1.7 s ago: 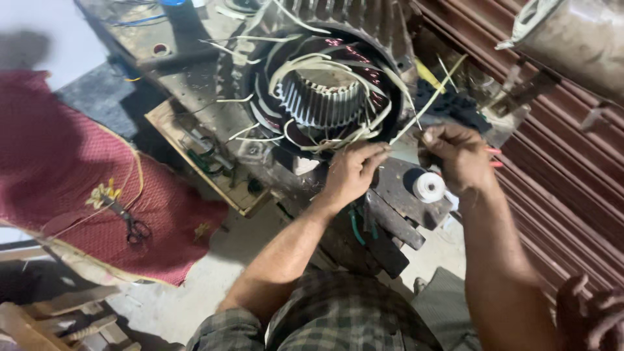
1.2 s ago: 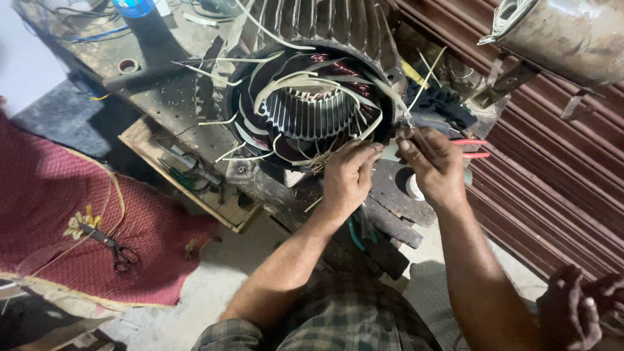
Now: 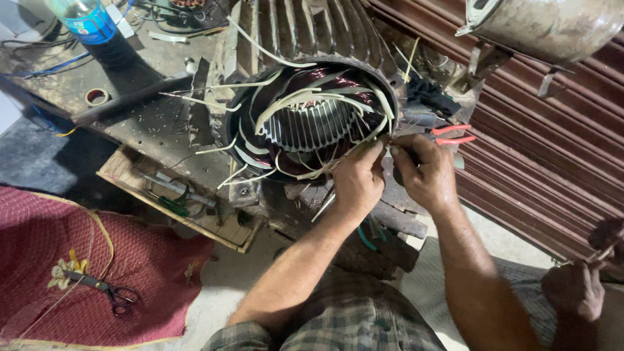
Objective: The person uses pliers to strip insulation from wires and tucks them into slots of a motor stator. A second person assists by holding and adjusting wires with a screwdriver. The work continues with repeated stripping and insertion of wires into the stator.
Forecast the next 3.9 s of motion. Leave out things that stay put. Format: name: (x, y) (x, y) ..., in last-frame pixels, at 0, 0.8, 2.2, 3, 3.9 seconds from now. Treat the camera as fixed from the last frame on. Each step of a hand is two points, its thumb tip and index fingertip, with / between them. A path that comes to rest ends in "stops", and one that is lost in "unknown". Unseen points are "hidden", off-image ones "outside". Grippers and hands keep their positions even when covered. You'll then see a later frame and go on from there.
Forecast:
left hand: (374, 158)/(383, 135) (374, 150)/(384, 127) (379, 144)/(385, 139) stops
right hand: (397, 150)/(397, 145) (396, 130)/(388, 141) (415, 133)/(422, 134) (408, 152)/(412, 142) (389, 152)/(394, 155)

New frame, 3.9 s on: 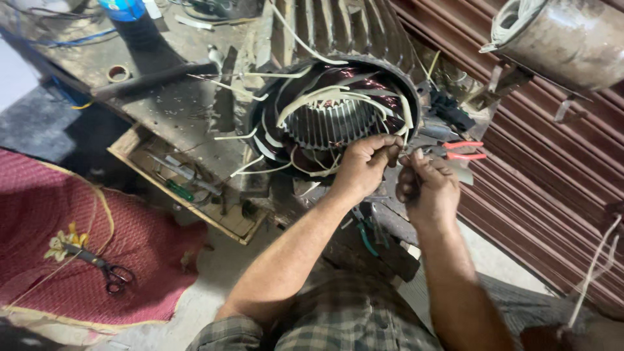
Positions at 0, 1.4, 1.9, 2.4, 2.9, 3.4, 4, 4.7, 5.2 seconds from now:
red-handled pliers: (449, 150) (449, 150) (449, 150) (449, 150) (456, 163) (477, 159) (479, 207) (478, 185) (472, 190)
sleeved copper wire lead: (406, 149) (402, 163) (413, 160) (413, 160) (413, 160) (413, 160) (404, 159) (412, 161) (411, 167)
left hand: (395, 150)/(403, 143) (397, 156)/(402, 151) (405, 184)/(405, 155) (331, 248)/(333, 238) (315, 260)/(315, 250) (411, 189)/(424, 192) (399, 160)/(406, 166) (412, 161)/(416, 153) (410, 167)/(415, 168)
right hand: (406, 159)/(409, 162) (414, 173)/(418, 166) (444, 200)/(429, 204) (437, 197)/(442, 197) (470, 169)/(475, 165) (472, 166)/(480, 173) (451, 234)/(453, 212) (475, 219)/(474, 194) (464, 223)/(470, 202)

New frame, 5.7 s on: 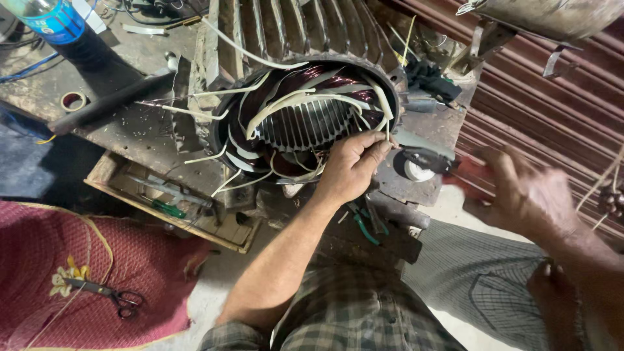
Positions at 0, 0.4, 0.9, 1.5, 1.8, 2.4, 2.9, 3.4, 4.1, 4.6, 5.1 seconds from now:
red-handled pliers: (450, 170) (457, 176) (472, 159) (456, 170) (486, 150) (476, 147) (458, 158) (483, 225) (411, 227) (435, 238) (424, 228)
sleeved copper wire lead: hidden hidden hidden hidden hidden hidden hidden hidden (360, 166) (366, 171) (374, 173)
left hand: (389, 146)/(396, 143) (385, 148)/(387, 143) (387, 146)/(392, 145) (388, 146)/(393, 144) (386, 144)/(388, 140) (386, 146)/(390, 143) (388, 143)/(390, 136) (360, 195)/(364, 189) (337, 156)/(366, 178) (353, 181)/(359, 189) (369, 171)/(379, 176)
right hand: (471, 194)/(499, 156) (478, 197)/(479, 177) (486, 172)/(498, 156) (482, 209)/(495, 171) (487, 182)/(517, 146) (494, 174)/(513, 151) (480, 181)/(483, 175) (481, 247)/(451, 237) (403, 255)/(395, 258) (417, 265)/(435, 241) (418, 268)/(431, 236)

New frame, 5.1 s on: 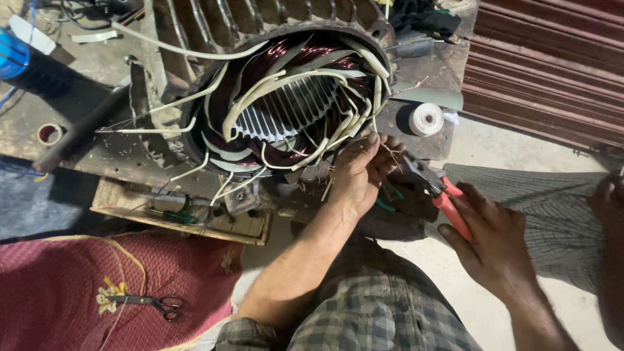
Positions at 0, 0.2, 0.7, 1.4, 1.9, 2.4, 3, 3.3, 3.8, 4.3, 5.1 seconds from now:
red-handled pliers: (441, 193) (437, 189) (422, 206) (431, 183) (415, 193) (411, 201) (433, 173) (409, 196) (427, 176) (419, 185) (431, 184)
sleeved copper wire lead: (377, 138) (378, 140) (378, 144) (377, 141) (382, 143) (379, 146) (377, 139) (372, 145) (375, 140) (379, 140) (387, 124)
left hand: (371, 137)/(383, 141) (373, 141)/(382, 144) (376, 147)/(382, 148) (375, 146)/(380, 146) (380, 144)/(383, 145) (376, 146)/(380, 150) (376, 142)/(380, 143) (374, 146)/(375, 148) (373, 143)/(378, 144) (379, 142)/(384, 144) (386, 123)/(391, 127)
right hand: (442, 233)/(453, 196) (445, 226)/(451, 191) (431, 242)/(426, 206) (434, 209)/(444, 186) (422, 233)/(431, 181) (428, 221)/(426, 193) (440, 198)/(462, 181) (424, 226)/(409, 198) (433, 201)/(454, 177) (424, 217)/(442, 175) (442, 216)/(434, 213)

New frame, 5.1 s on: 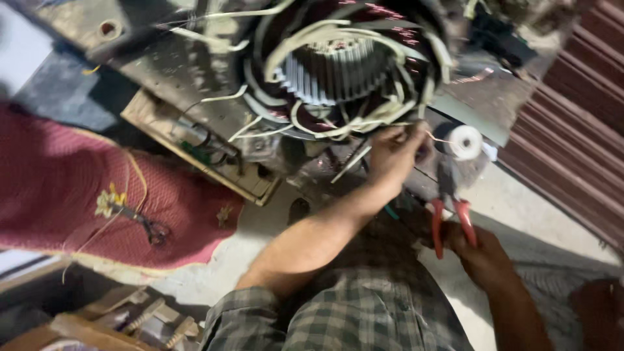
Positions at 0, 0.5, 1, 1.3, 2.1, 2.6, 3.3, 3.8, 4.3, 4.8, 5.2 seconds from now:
red-handled pliers: (449, 205) (420, 225) (405, 237) (367, 221) (340, 233) (304, 257) (356, 242) (411, 240) (405, 226) (396, 222) (395, 220)
sleeved copper wire lead: (425, 130) (399, 133) stops
sleeved copper wire lead: hidden (352, 130) (358, 154) (358, 157) (347, 160) (347, 160) (345, 166) (369, 169) (367, 170) (365, 167) (365, 164)
left hand: (425, 128)/(428, 134) (332, 133)/(361, 148) (363, 157)/(372, 164) (358, 153)/(367, 167) (342, 211)/(343, 199) (283, 236)/(282, 210) (338, 174)/(356, 177) (370, 177)/(377, 174) (364, 170)/(370, 169) stops
right hand: (451, 239)/(443, 234) (416, 259)/(416, 236) (404, 269)/(420, 245) (369, 242)/(366, 242) (337, 229)/(339, 227) (346, 291)/(346, 284) (341, 276)/(341, 259) (400, 270)/(402, 248) (395, 255)/(412, 227) (389, 247)/(402, 221) (390, 241)/(402, 224)

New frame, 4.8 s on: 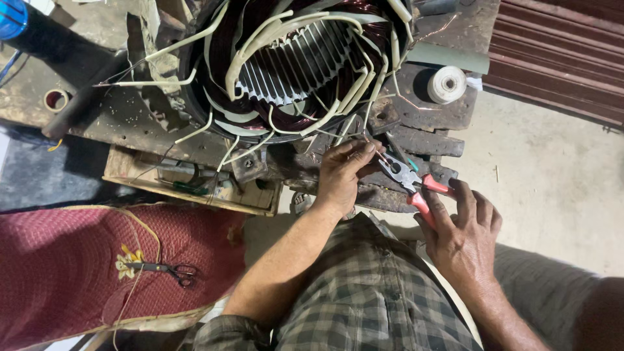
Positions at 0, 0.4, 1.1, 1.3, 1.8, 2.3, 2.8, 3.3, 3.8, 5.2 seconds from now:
red-handled pliers: (420, 191) (418, 189) (412, 193) (421, 180) (405, 191) (425, 178) (414, 182) (404, 205) (429, 183) (416, 209)
sleeved copper wire lead: (371, 143) (371, 140) (369, 138) (365, 134) (365, 132) (361, 131) (365, 135) (367, 142) (364, 136) (377, 143)
left hand: (371, 150)/(372, 145) (372, 148)/(374, 144) (363, 137)/(372, 138) (360, 133)/(365, 134) (361, 131)/(367, 134) (356, 134)/(362, 136) (360, 137)/(364, 140) (360, 145)/(364, 145) (359, 138)/(364, 140) (372, 145)/(377, 147)
right hand: (420, 219)/(427, 189) (419, 212)/(428, 191) (413, 229)/(436, 175) (424, 195)/(448, 180) (421, 223)/(420, 185) (425, 206)/(449, 181) (424, 211)/(445, 171) (425, 224)/(421, 206) (440, 208)/(456, 194) (417, 248)/(437, 204)

